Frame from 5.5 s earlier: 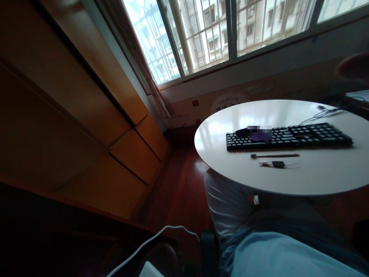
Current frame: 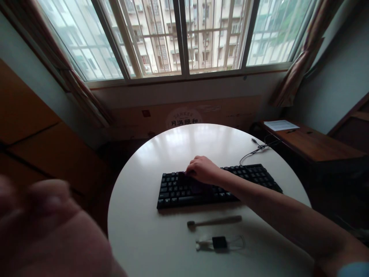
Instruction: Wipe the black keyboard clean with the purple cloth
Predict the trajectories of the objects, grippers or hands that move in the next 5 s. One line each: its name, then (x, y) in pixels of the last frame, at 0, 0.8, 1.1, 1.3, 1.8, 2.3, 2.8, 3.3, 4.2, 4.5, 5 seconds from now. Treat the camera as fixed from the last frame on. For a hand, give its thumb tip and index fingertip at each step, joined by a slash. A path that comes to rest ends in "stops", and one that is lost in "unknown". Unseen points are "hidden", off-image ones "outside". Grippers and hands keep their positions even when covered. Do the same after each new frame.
purple cloth: (199, 185) (208, 185) (222, 175) (221, 174) (220, 175) (222, 175) (224, 175) (223, 175) (221, 185) stops

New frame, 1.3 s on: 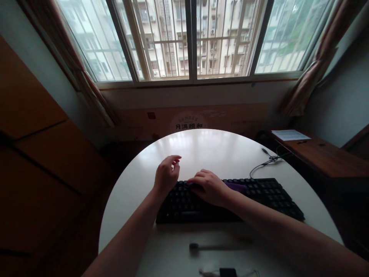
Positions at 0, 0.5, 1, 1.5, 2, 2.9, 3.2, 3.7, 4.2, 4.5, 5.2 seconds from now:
purple cloth: (231, 189) (229, 189) (232, 189) (234, 190) (233, 189) (230, 200) (228, 202) (228, 202) (226, 202) (230, 192) (223, 197)
left hand: (176, 163)/(181, 159) (182, 174)/(182, 178) (183, 173)/(182, 178) (186, 175)/(184, 181) (186, 175)/(184, 180) (187, 175)/(184, 180) (186, 175)/(184, 181) (187, 176)/(185, 180) (187, 175)/(185, 180) (187, 175)/(185, 180) (200, 175)/(199, 178)
right hand: (192, 190)/(187, 187) (190, 189)/(185, 189) (192, 187)/(188, 188) (195, 190)/(190, 191) (196, 188)/(191, 189) (200, 191)/(194, 192) (201, 191)/(196, 193) (202, 191)/(197, 193) (203, 185)/(197, 188) (214, 168)/(205, 164) (206, 180)/(207, 177)

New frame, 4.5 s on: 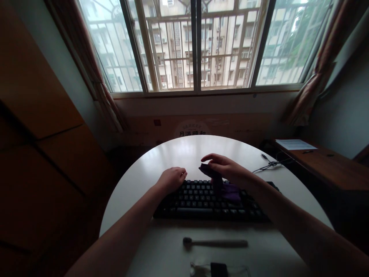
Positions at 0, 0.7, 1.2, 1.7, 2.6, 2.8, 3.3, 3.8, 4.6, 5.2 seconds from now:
purple cloth: (224, 187) (216, 192) (212, 186) (218, 193) (221, 202) (222, 201) (223, 202) (222, 202) (224, 202) (226, 202)
left hand: (186, 174)/(184, 179) (196, 170)/(196, 175) (196, 172)/(199, 175) (194, 170)/(198, 174) (190, 177)/(192, 180) (191, 176)/(192, 180) (190, 177)/(191, 181) (190, 176)/(191, 180) (194, 181)/(193, 183) (195, 183)/(193, 182)
right hand: (209, 164)/(202, 162) (201, 174)/(203, 173) (209, 167)/(209, 168) (209, 174)/(207, 174) (198, 185)/(194, 174) (198, 186)/(192, 174) (198, 185)/(192, 170) (199, 184)/(193, 170) (203, 185)/(199, 179) (203, 185)/(198, 178)

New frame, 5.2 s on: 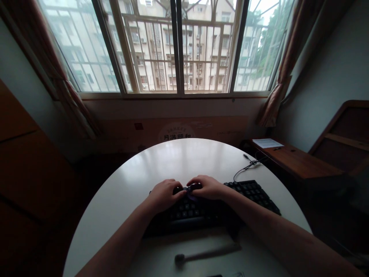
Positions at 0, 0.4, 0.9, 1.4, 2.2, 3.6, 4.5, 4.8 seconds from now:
purple cloth: (217, 208) (218, 208) (219, 208) (219, 209) (220, 210) (224, 207) (225, 207) (224, 211)
left hand: (185, 192)/(183, 192) (184, 190)/(183, 191) (180, 193)/(184, 190) (180, 193)/(184, 190) (183, 188)/(184, 191) (184, 189)/(184, 191) (185, 196)/(193, 193) (186, 196)/(193, 194)
right hand: (193, 193)/(187, 186) (194, 193)/(187, 184) (194, 195)/(187, 177) (194, 194)/(187, 175) (194, 192)/(188, 174) (203, 192)/(195, 177) (213, 185)/(205, 187) (204, 193)/(196, 189)

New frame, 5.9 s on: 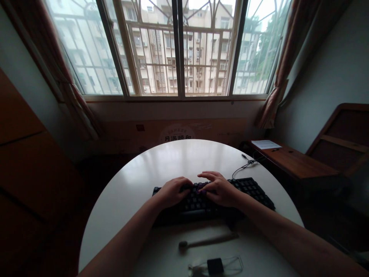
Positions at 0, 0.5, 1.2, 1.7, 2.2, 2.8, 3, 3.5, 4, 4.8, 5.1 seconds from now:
purple cloth: (224, 211) (223, 212) (225, 212) (223, 197) (228, 204) (228, 211) stops
left hand: (188, 191)/(193, 188) (188, 191)/(194, 187) (189, 191)/(193, 187) (188, 192)/(194, 188) (191, 194)/(200, 190) stops
right hand: (206, 194)/(200, 193) (205, 193)/(199, 193) (205, 193)/(200, 194) (216, 172)/(213, 177) (218, 186)/(215, 184) (207, 190)/(204, 188) (207, 192)/(202, 191) (206, 191)/(203, 192) (206, 189)/(203, 190) (210, 193)/(203, 192) (208, 191)/(202, 189)

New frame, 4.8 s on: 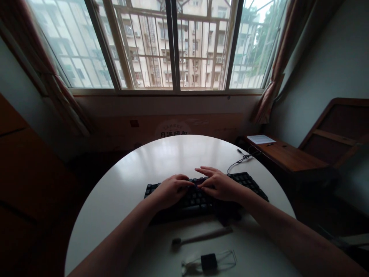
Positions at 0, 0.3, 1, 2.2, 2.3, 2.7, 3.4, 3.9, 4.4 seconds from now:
purple cloth: (223, 207) (222, 207) (223, 204) (223, 204) (224, 204) (224, 205) (223, 205) (223, 205) (224, 198)
left hand: (186, 189)/(195, 186) (186, 189)/(195, 186) (186, 189)/(195, 186) (191, 194)/(199, 184) stops
right hand: (204, 189)/(197, 188) (203, 187)/(196, 185) (207, 184)/(202, 185) (207, 184)/(201, 184) (206, 184)/(201, 184) (204, 183)/(203, 183) (204, 184)/(202, 183) (205, 184)/(202, 184) (215, 174)/(213, 175)

